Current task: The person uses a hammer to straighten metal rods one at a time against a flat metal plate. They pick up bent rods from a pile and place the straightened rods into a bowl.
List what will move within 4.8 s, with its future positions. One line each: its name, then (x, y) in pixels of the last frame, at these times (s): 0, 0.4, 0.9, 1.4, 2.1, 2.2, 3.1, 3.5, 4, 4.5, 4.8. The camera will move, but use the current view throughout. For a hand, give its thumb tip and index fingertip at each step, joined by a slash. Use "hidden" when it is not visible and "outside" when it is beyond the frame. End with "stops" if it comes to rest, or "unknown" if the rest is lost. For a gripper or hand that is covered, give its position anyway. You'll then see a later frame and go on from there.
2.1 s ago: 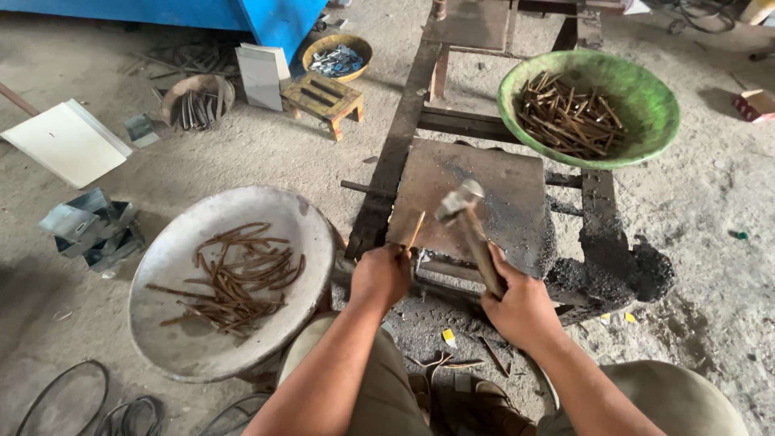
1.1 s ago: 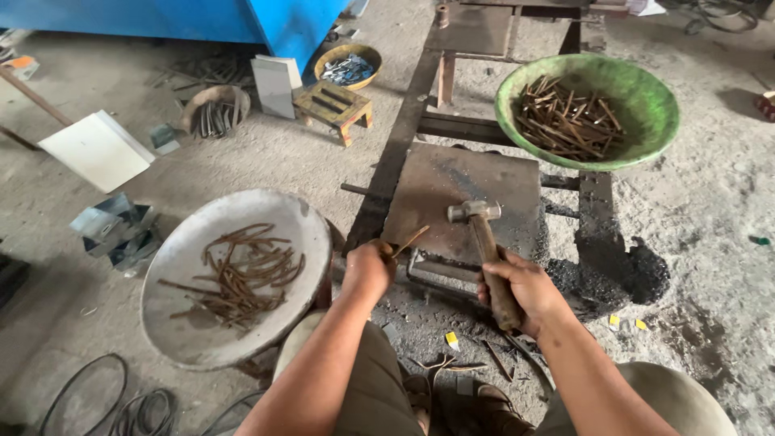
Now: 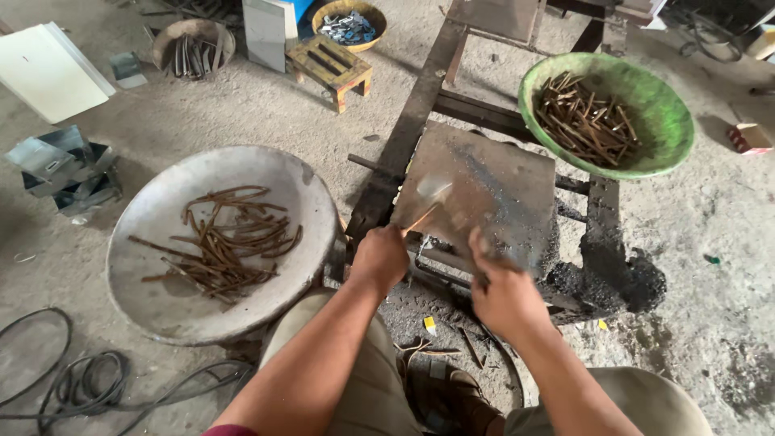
hammer with wooden handle: (460, 226) (712, 135) (521, 190) (471, 216) (496, 248) (496, 248) (496, 248) (496, 248) (496, 248) (495, 244) (500, 243)
rusty metal rod: (414, 224) (418, 220) (414, 225) (415, 222) (462, 284) (475, 270) hidden hidden hidden hidden hidden
rusty metal rod: hidden hidden hidden hidden hidden hidden hidden hidden (294, 222) (408, 230) (418, 227)
left hand: (400, 234)/(398, 241) (404, 226)/(401, 237) (401, 228)/(397, 242) (398, 235)/(395, 240) (444, 285)/(443, 283) (448, 275)/(445, 272) (186, 244)/(188, 243) (246, 270)/(261, 256) (290, 222)/(286, 214) (398, 236)/(395, 232) (403, 234)/(403, 232)
right hand: (484, 271)/(489, 253) (593, 229)/(639, 186) (518, 257)/(550, 210) (482, 281)/(493, 236) (493, 308)/(474, 291) (529, 283)/(513, 283) (543, 268)/(552, 254) (545, 268)/(555, 251) (536, 274)/(546, 255) (490, 291)/(510, 251) (495, 281)/(496, 251)

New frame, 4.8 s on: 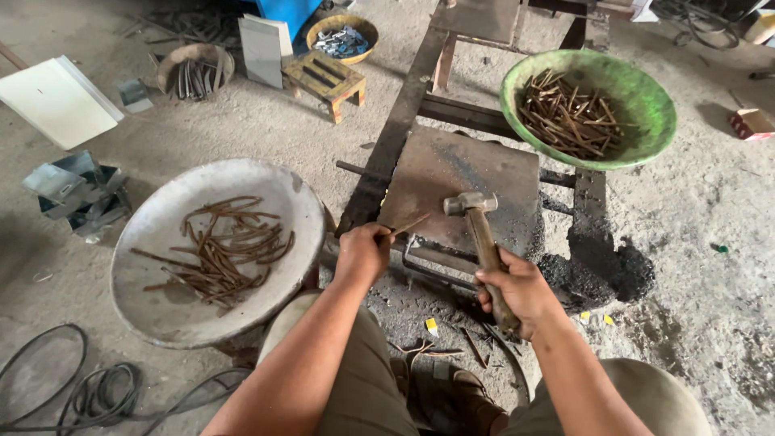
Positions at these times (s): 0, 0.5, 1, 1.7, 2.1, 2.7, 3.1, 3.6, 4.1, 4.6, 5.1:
hammer with wooden handle: (482, 237) (588, 167) (550, 158) (442, 225) (483, 190) (481, 235) stops
rusty metal rod: (403, 228) (406, 225) (407, 224) (407, 219) (404, 219) (413, 227) (450, 276) hidden hidden hidden hidden
left hand: (389, 235)/(389, 233) (392, 232)/(389, 235) (396, 230)/(393, 232) (396, 226)/(393, 231) (394, 225)/(390, 231) (394, 240)/(397, 239) (428, 270)/(426, 272) (318, 214)/(317, 209) (231, 250)/(233, 246) (269, 248)/(273, 231) (290, 222)/(287, 213)
right hand: (480, 275)/(481, 247) (531, 255)/(572, 221) (519, 250)/(554, 206) (467, 278)/(474, 236) (480, 261)/(504, 220) (480, 291)/(495, 253) (492, 294)/(471, 279) (528, 268)/(550, 244) (530, 267)/(546, 253) stops

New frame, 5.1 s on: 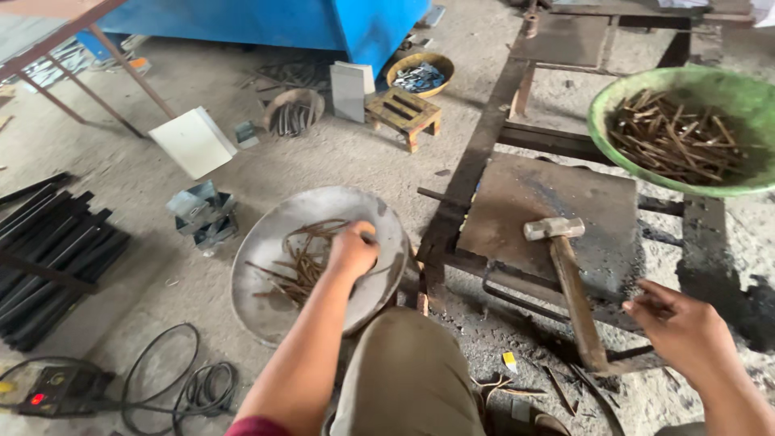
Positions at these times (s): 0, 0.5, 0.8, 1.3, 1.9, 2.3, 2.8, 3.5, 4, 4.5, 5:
hammer with wooden handle: (569, 274) (569, 274) (569, 274) (570, 267) (574, 269) (563, 249) (550, 250) (561, 247) (744, 302) (594, 182) (522, 244)
rusty metal rod: (368, 237) (501, 284) (528, 297) (498, 259) (484, 249) stops
left hand: (377, 245)/(375, 237) (486, 265)/(488, 262) (526, 295)/(524, 287) (484, 277)/(485, 274) (474, 263)/(473, 264) stops
right hand: (629, 311)/(642, 291) (522, 316)/(526, 273) (541, 305)/(552, 268) (562, 299)/(589, 267) (567, 308)/(572, 280) (575, 322)/(591, 270) (564, 301)/(570, 277) (550, 309)/(550, 268) (620, 283)/(657, 261) (597, 265)/(628, 220) (545, 302)/(557, 249)

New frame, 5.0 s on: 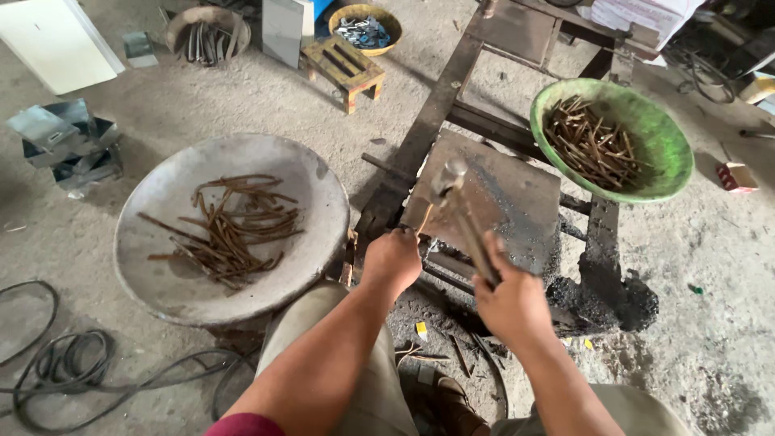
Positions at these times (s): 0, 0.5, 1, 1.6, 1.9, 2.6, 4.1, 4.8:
hammer with wooden handle: (467, 224) (532, 181) (603, 154) (493, 244) (500, 250) (469, 224) (504, 252) (503, 250)
rusty metal rod: (424, 222) (425, 224) (429, 226) (426, 227) (424, 226) (425, 222) (402, 227) (417, 223)
left hand: (412, 244)/(410, 238) (410, 247)/(411, 242) (412, 247)/(411, 242) (416, 245)/(413, 244) (417, 236)/(413, 237) (420, 234)/(413, 241) (387, 248)/(387, 244) (409, 237)/(406, 237)
right hand: (482, 282)/(498, 232) (518, 261)/(544, 223) (575, 252)/(622, 214) (492, 295)/(503, 270) (501, 286)/(497, 263) (486, 281)/(496, 245) (501, 290)/(518, 255) (493, 289)/(498, 269)

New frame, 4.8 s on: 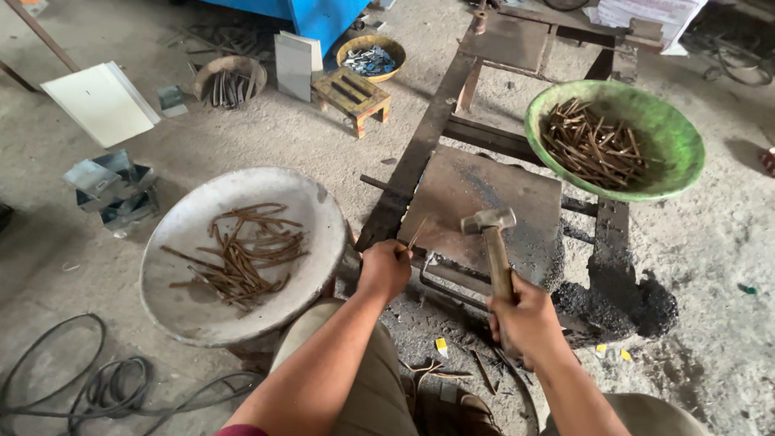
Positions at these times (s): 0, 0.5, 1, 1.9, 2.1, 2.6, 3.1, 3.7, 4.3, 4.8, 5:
hammer with wooden handle: (498, 258) (630, 238) (648, 188) (591, 201) (462, 240) (684, 253) (571, 163) (506, 214) (462, 229) (472, 239) (495, 240)
right hand: (490, 298)/(496, 278) (525, 291)/(564, 287) (554, 265)/(576, 241) (515, 272)/(527, 262) (479, 292)/(489, 255) (582, 263)/(599, 255) (538, 263)/(569, 234) (508, 279)/(534, 230) (480, 286)/(489, 245) (479, 292)/(491, 249) (500, 296)/(522, 255)

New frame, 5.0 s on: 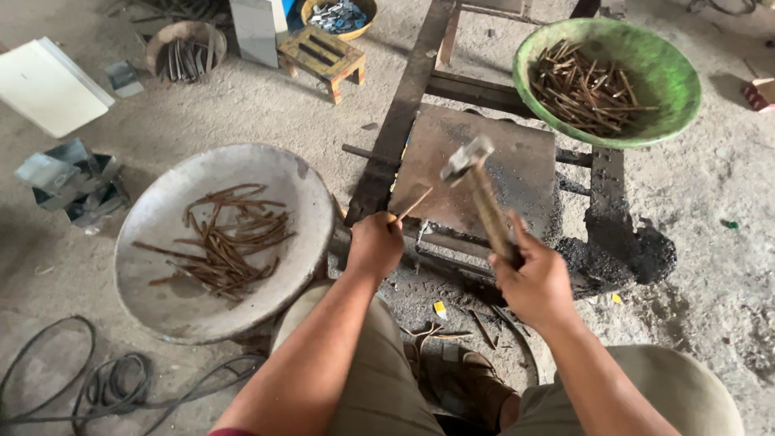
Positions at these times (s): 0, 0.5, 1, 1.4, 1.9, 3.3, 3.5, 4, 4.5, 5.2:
hammer with wooden handle: (486, 201) (471, 192) (471, 191) (467, 223) (481, 232) (481, 232) (481, 232) (481, 232) (481, 232) (482, 225)
rusty metal rod: (409, 208) (408, 201) (409, 200) (396, 197) (454, 265) hidden hidden hidden hidden hidden
rusty metal rod: hidden hidden hidden hidden hidden hidden hidden (279, 212) (395, 206) (408, 205)
left hand: (398, 220)/(396, 224) (397, 212)/(396, 222) (396, 209)/(403, 222) (387, 205)/(388, 215) (442, 257)/(436, 273) (214, 245)/(212, 241) (241, 251)/(253, 238) (275, 206)/(274, 200) (385, 219)/(385, 220) (401, 221)/(397, 229)
right hand: (495, 259)/(515, 213) (478, 251)/(486, 212) (473, 259)/(489, 221) (470, 273)/(480, 244) (476, 282)/(464, 247) (554, 232)/(573, 213) (553, 237)/(571, 220) (552, 251)/(563, 230) (526, 261)/(533, 235) (483, 269)/(487, 240)

